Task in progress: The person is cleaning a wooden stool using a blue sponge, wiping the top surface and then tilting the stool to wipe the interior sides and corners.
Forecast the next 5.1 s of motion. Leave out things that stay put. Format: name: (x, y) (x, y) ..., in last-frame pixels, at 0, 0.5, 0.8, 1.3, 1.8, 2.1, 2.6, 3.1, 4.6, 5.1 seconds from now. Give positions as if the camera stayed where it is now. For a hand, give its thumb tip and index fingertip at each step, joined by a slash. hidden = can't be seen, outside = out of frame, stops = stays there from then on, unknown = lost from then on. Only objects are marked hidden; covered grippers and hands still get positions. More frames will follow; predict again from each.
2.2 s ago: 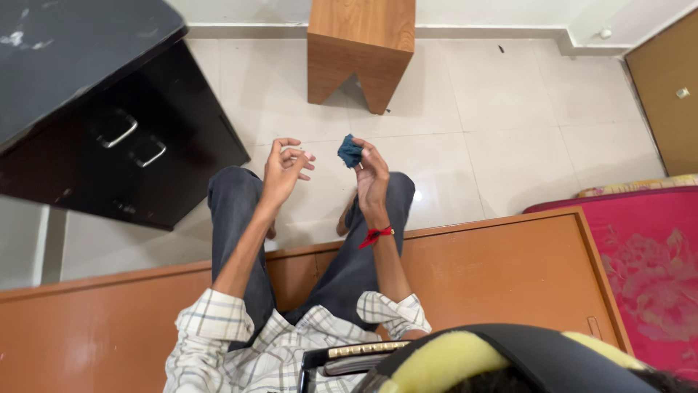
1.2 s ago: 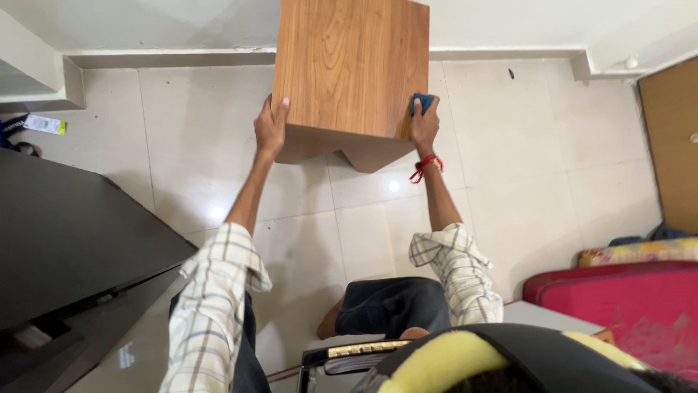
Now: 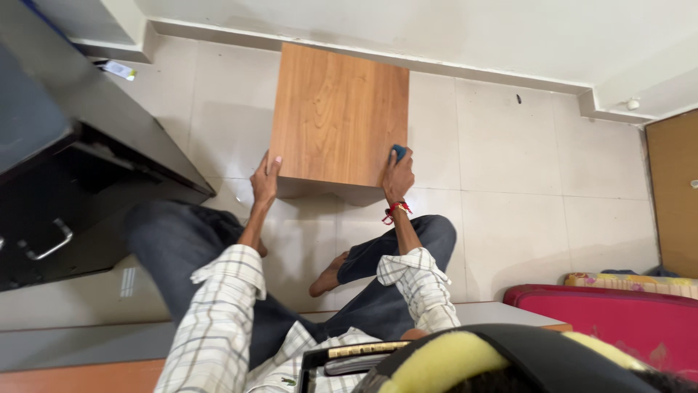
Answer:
wooden stool: (340, 118) (327, 149) (323, 152) (341, 135) stops
blue sponge: (398, 153) (387, 182) (384, 188) (367, 176) (348, 162) (339, 162) (305, 125) (307, 126) (290, 187) (362, 178)
left hand: (278, 156)/(269, 148) (264, 188)/(253, 181) (269, 194)/(250, 186) (288, 181)/(278, 149) (326, 165)/(316, 129) (299, 146)/(295, 114) (298, 161)/(292, 124) (296, 162)/(293, 126) (282, 149)/(283, 128) (306, 160)/(307, 134)
right hand: (394, 151)/(404, 149) (384, 180)/(393, 179) (378, 184)/(388, 182) (359, 179)/(366, 167) (347, 167)/(344, 153) (344, 174)/(339, 155) (304, 146)/(304, 123) (295, 155)/(306, 123) (298, 197)/(290, 186) (370, 188)/(364, 178)

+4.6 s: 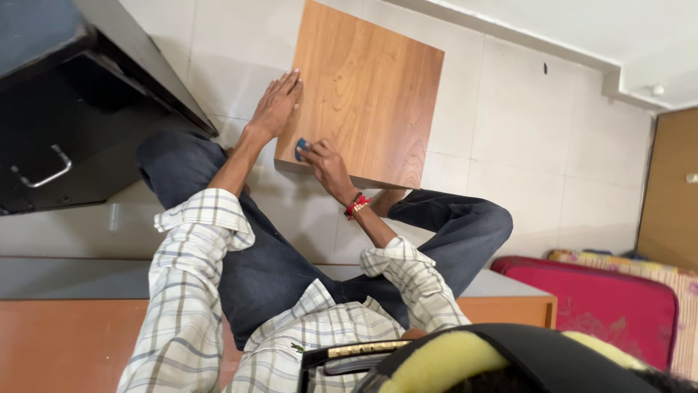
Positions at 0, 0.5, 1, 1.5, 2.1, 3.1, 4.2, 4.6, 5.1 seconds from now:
blue sponge: (302, 148) (379, 147) (403, 164) (416, 142) (396, 123) (415, 80) (391, 54) (330, 42) (314, 44)
left hand: (295, 105)/(299, 80) (322, 120)/(325, 91) (321, 120)/(326, 92) (321, 121)/(326, 93) (321, 121)/(326, 93) (322, 123)/(328, 95) (321, 126)/(326, 97) stops
right hand: (309, 160)/(302, 147) (385, 159)/(381, 148) (413, 171)/(405, 163) (423, 152)/(418, 145) (395, 135)/(394, 123) (420, 84)/(417, 79) (371, 66)/(399, 46) (312, 65)/(329, 31) (308, 66)/(315, 33)

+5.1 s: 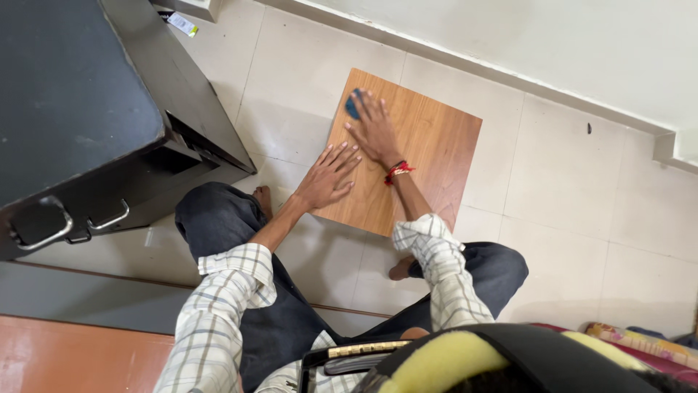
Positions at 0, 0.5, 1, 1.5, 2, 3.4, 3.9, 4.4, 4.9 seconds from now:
wooden stool: (399, 157) (399, 157) (399, 157) (399, 157) (399, 157) (404, 135) stops
blue sponge: (354, 104) (446, 108) (457, 117) (456, 140) (457, 205) (475, 168) (476, 172) (459, 180) (374, 197)
left hand: (352, 184)/(360, 156) (353, 182)/(360, 155) (351, 180)/(358, 153) (350, 180)/(358, 153) (339, 165)/(320, 131) (356, 158)/(332, 137) (353, 147)/(335, 122) (339, 167)/(324, 131) (340, 170)/(341, 142)
right hand: (347, 123)/(356, 93) (429, 117)/(451, 100) (439, 126)/(467, 109) (442, 151)/(466, 131) (431, 210)/(461, 195) (465, 172)/(478, 167) (464, 175)/(480, 172) (459, 186)/(462, 183) (360, 211)/(365, 196)

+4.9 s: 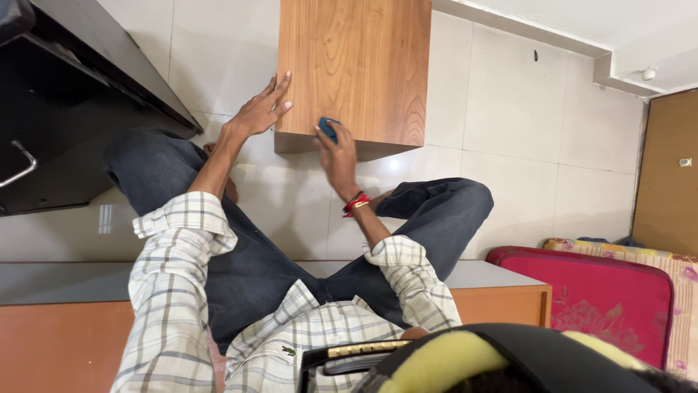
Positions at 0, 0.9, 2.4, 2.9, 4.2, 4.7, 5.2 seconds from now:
blue sponge: (328, 128) (335, 117) (400, 127) (415, 123) (327, 93) (325, 99) (319, 103)
left hand: (290, 103)/(287, 72) (286, 104)/(286, 75) (324, 123)/(322, 88) (325, 124)/(323, 88) (334, 103)/(333, 92) (318, 110)/(328, 101) (311, 118)/(319, 110)
right hand: (315, 145)/(319, 127) (342, 133)/(333, 120) (406, 144)/(396, 128) (412, 135)/(411, 123) (367, 144)/(391, 94) (367, 128)/(384, 92) (367, 127)/(384, 92)

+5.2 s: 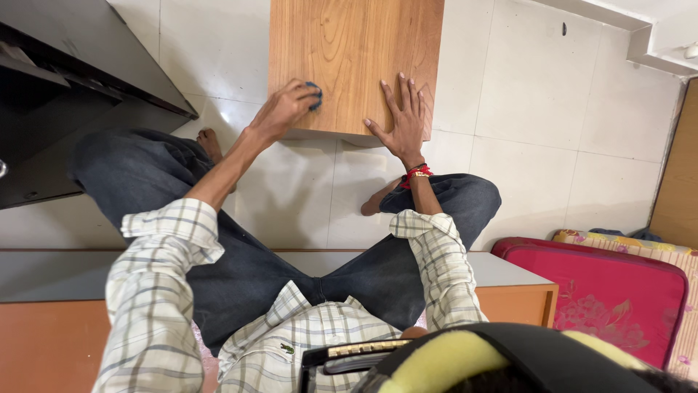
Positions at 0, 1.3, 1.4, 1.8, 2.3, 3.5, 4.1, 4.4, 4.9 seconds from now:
blue sponge: (312, 95) (285, 110) (285, 112) (281, 116) (280, 102) (280, 32) outside outside outside
left hand: (303, 112)/(312, 103) (284, 122)/(292, 114) (280, 129)/(289, 119) (277, 133)/(284, 123) (277, 116)/(282, 106) (279, 48)/(286, 36) outside outside outside
right hand: (364, 122)/(384, 84) (365, 120)/(385, 81) (365, 119)/(385, 81) (364, 120)/(385, 81) (351, 110)/(372, 69) (328, 100)/(345, 57) (326, 100)/(343, 56) stops

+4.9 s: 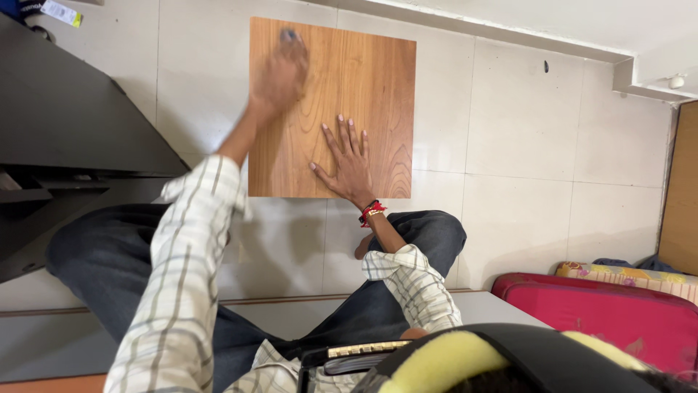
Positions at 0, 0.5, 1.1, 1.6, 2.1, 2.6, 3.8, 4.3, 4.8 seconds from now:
blue sponge: (289, 38) (319, 24) (395, 54) (407, 75) (395, 79) (339, 40) (288, 78) (295, 99) (302, 117)
left hand: (304, 69)/(303, 48) (344, 54)/(329, 20) (397, 91)/(401, 62) (400, 107)/(413, 84) (387, 107)/(401, 94) (345, 67)/(352, 41) (290, 108)/(299, 82) (296, 120)/(307, 96) (298, 141)/(312, 120)
right hand: (311, 164)/(326, 123) (309, 165)/(324, 123) (310, 165)/(328, 129) (313, 165)/(329, 127) (325, 164)/(327, 141) (325, 164)/(325, 141) (331, 158)/(338, 119) stops

